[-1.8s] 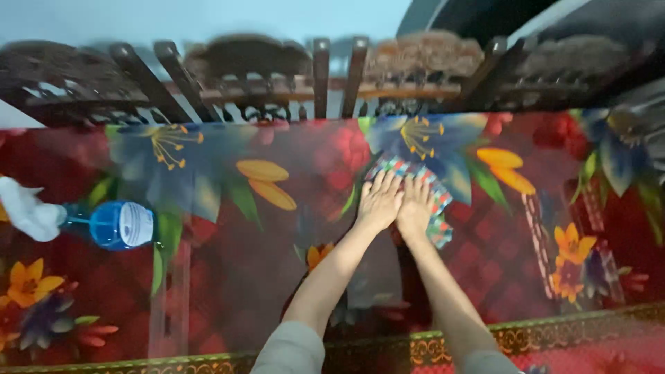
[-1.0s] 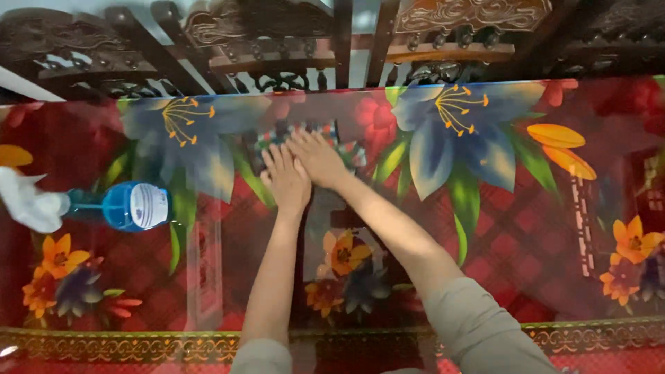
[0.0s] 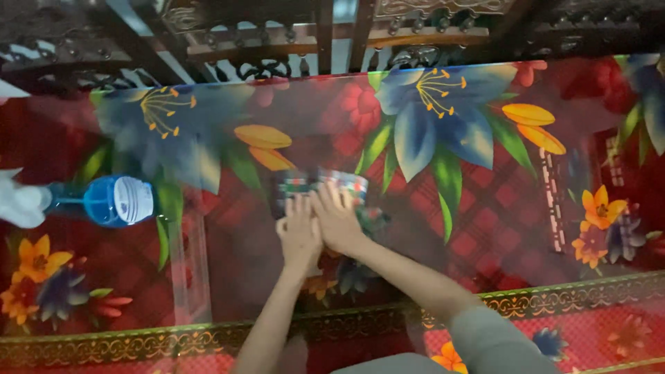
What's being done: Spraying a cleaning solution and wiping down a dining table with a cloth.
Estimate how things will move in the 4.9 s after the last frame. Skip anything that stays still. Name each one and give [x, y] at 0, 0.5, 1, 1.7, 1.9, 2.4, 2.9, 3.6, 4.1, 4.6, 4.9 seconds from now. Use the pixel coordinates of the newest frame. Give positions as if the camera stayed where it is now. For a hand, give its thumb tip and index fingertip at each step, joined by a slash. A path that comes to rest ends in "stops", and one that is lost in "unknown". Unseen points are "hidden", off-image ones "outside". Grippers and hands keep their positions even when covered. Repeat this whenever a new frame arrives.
multicolored checkered cloth: [327, 204] [358, 92] [380, 205] [341, 102] [378, 125] [330, 222] [356, 123] [365, 228] [405, 145] [412, 228] [373, 219]
left hand: [317, 215]/[310, 194] [356, 101]/[344, 82] [370, 217]/[365, 197] [338, 112]/[327, 93] [371, 134]/[363, 114] [321, 243]/[316, 220] [352, 135]/[345, 118] [352, 249]/[352, 227] [401, 162]/[397, 143] [398, 241]/[403, 221] [358, 236]/[362, 216]
right hand: [318, 215]/[314, 191] [351, 101]/[350, 80] [370, 217]/[372, 195] [335, 112]/[333, 93] [368, 134]/[371, 114] [322, 235]/[319, 211] [352, 131]/[351, 121] [355, 236]/[358, 213] [396, 155]/[400, 135] [401, 232]/[411, 215] [362, 223]/[367, 204]

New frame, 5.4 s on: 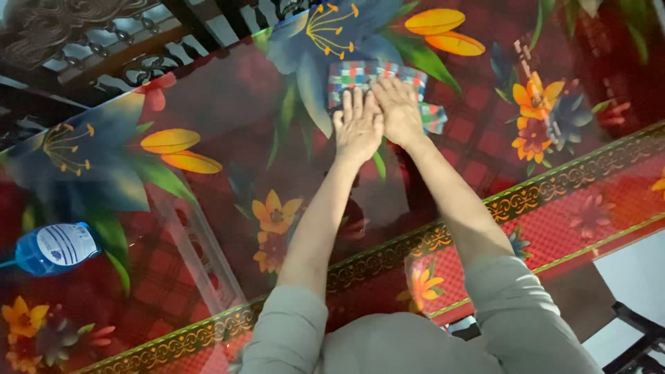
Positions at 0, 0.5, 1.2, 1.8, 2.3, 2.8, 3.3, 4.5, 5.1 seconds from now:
multicolored checkered cloth: [381, 95] [384, 216] [445, 142] [382, 238] [461, 180] [391, 231] [461, 225] [440, 263] [373, 291]
left hand: [381, 116]/[371, 94] [374, 238]/[374, 214] [436, 162]/[432, 135] [369, 272]/[367, 244] [448, 198]/[449, 172] [376, 259]/[375, 230] [439, 258]/[449, 227] [410, 303]/[422, 269] [345, 329]/[348, 307]
right hand: [373, 106]/[374, 84] [375, 218]/[378, 200] [431, 153]/[438, 129] [366, 247]/[370, 224] [448, 183]/[462, 164] [376, 237]/[384, 218] [448, 234]/[455, 216] [426, 272]/[433, 254] [364, 299]/[367, 280]

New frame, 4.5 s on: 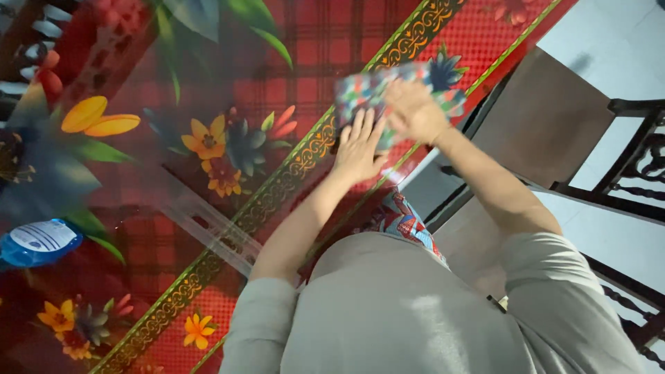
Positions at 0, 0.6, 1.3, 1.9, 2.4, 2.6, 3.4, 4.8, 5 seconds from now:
multicolored checkered cloth: [393, 102] [345, 160] [411, 80] [369, 118] [343, 153] [398, 101] [405, 95] [370, 124] [422, 48]
left hand: [386, 156]/[380, 118] [340, 208]/[332, 188] [362, 172]/[361, 147] [271, 123]/[256, 108] [275, 117]/[257, 104] stops
right hand: [384, 117]/[382, 95] [340, 172]/[334, 153] [411, 86]/[404, 65] [361, 124]/[373, 103] [339, 160]/[343, 139] [397, 113]/[407, 93] [404, 116]/[427, 111] [347, 148]/[339, 125] [399, 71]/[400, 47]

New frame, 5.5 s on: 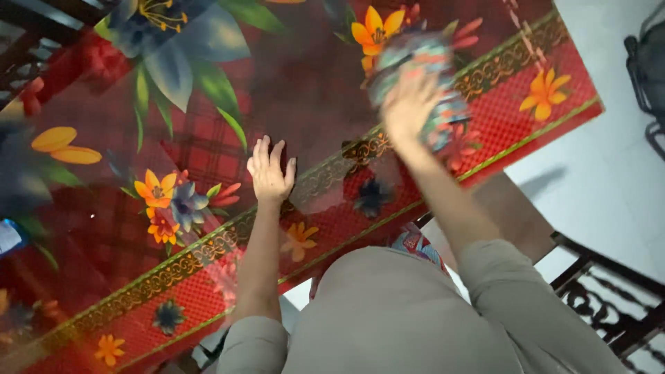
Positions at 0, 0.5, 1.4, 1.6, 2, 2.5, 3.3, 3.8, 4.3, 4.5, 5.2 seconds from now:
multicolored checkered cloth: [420, 89] [475, 121] [368, 92] [381, 123] outside [346, 28] outside outside [366, 82] [432, 1] [216, 84]
left hand: [295, 160]/[283, 143] [304, 166]/[294, 150] [302, 174]/[292, 158] [300, 175]/[289, 158] [302, 175]/[289, 160] [306, 169]/[293, 154] [313, 166]/[299, 151] [314, 161]/[300, 147] [308, 165]/[293, 150] [284, 153]/[254, 129] [271, 143]/[236, 132]
right hand: [398, 90]/[411, 71] [460, 133]/[453, 118] [348, 119]/[345, 93] [369, 146]/[356, 130] outside [317, 48]/[320, 20] outside outside [363, 110]/[347, 95] [410, 27]/[403, 3] [215, 102]/[193, 85]

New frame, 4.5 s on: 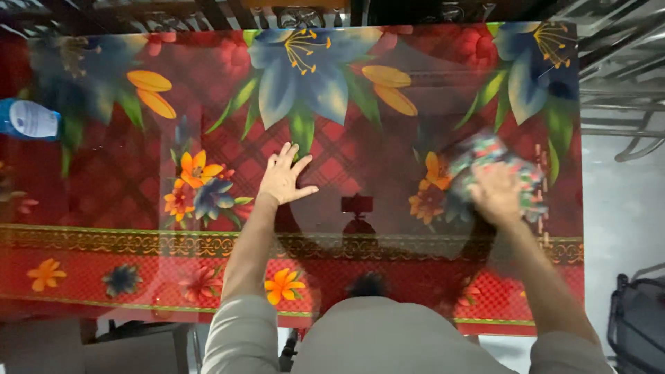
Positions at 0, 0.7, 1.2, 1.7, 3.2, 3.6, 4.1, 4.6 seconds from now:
multicolored checkered cloth: [497, 179] [312, 109] [462, 133] [450, 66] [311, 68] [320, 130] [438, 70] [227, 83]
left hand: [315, 189]/[310, 157] [313, 176]/[297, 148] [313, 178]/[291, 149] [312, 177]/[291, 148] [308, 178]/[287, 152] stops
right hand: [470, 182]/[476, 164] [301, 118]/[297, 97] [450, 134]/[460, 121] [428, 61]/[445, 52] [288, 79]/[292, 61] [311, 146]/[301, 131] [413, 63]/[427, 48] [217, 111]/[204, 90]

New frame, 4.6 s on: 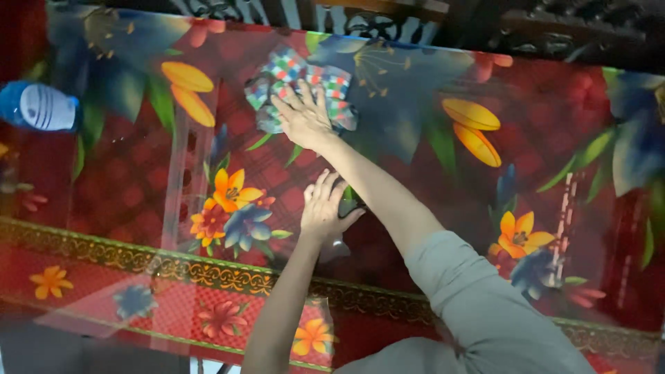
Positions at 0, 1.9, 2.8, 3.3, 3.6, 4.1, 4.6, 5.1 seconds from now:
multicolored checkered cloth: [299, 96] hidden [588, 339] [646, 225] [617, 176] [459, 132] [592, 232] [547, 169]
left hand: [362, 213]/[346, 182] [349, 206]/[346, 178] [344, 200]/[336, 175] [349, 204]/[343, 177] stops

